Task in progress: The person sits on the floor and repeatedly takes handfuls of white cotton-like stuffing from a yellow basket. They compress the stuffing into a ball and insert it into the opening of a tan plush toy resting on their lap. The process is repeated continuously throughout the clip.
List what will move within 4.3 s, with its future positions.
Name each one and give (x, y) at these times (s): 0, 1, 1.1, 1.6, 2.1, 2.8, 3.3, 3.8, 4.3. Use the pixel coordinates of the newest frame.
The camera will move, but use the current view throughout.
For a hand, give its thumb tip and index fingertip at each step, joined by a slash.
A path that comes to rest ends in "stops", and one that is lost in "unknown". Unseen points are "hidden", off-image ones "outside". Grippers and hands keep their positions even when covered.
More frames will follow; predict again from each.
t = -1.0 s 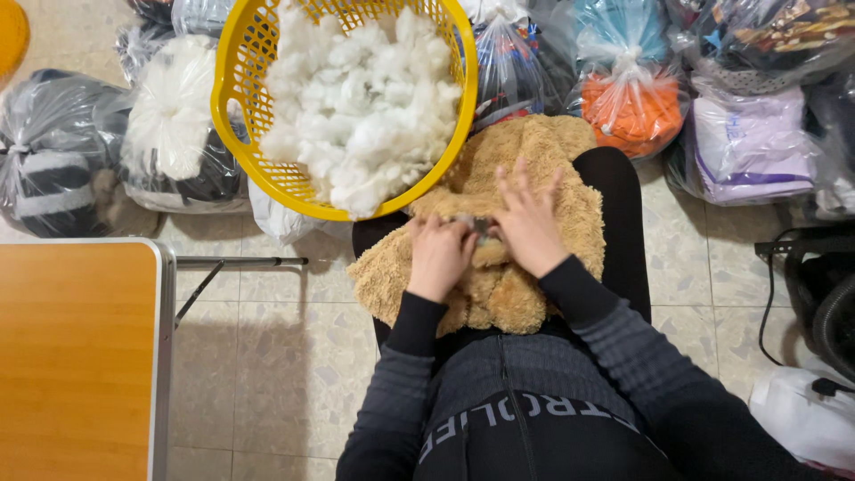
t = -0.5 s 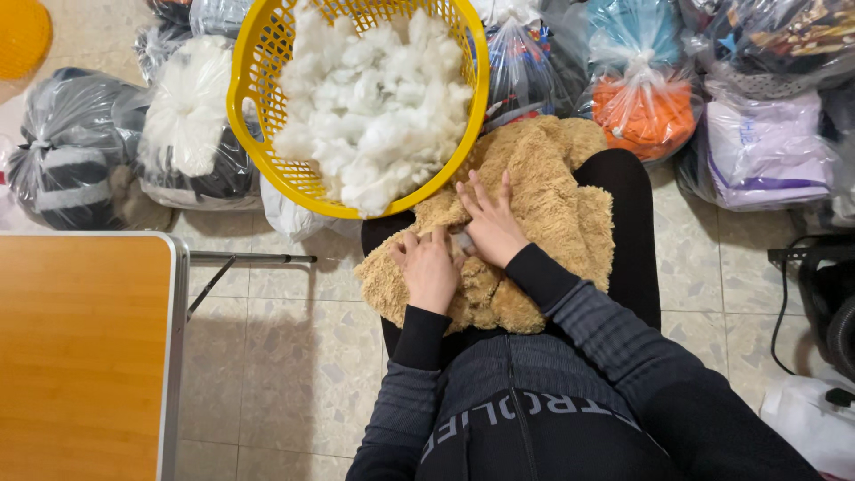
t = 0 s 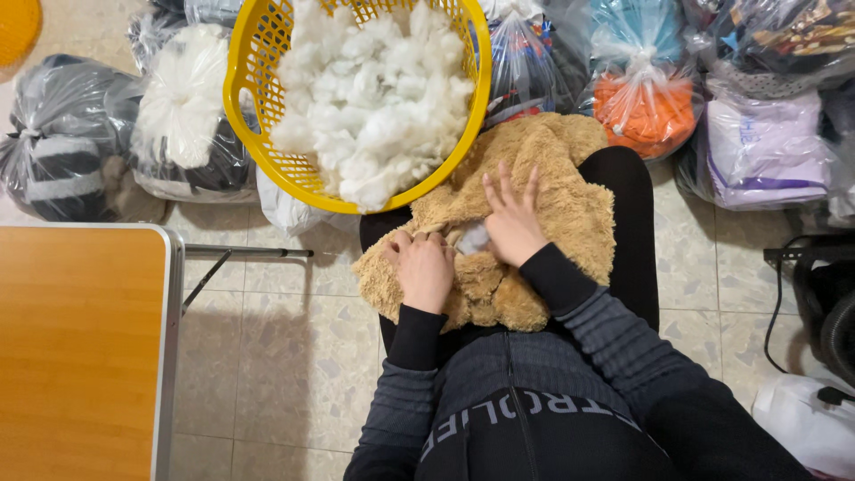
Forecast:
clump of white stuffing: (473, 239) (494, 222) (498, 217) (507, 206) (497, 186) (426, 158) (441, 145) (399, 115) hidden
left hand: (453, 249)/(439, 243) (450, 244)/(441, 240) (454, 240)/(445, 234) (469, 226)/(472, 202) (468, 211)/(473, 198) (421, 180)/(424, 166) (438, 170)/(451, 166) (424, 136)/(416, 122) (458, 228)/(448, 220)
right hand: (484, 249)/(496, 245) (496, 239)/(499, 222) (498, 231)/(505, 190) (510, 232)/(509, 203) (508, 202)/(515, 183) (477, 223)/(478, 222) (505, 183)/(499, 176) (492, 221)/(498, 219) (491, 231)/(499, 228)

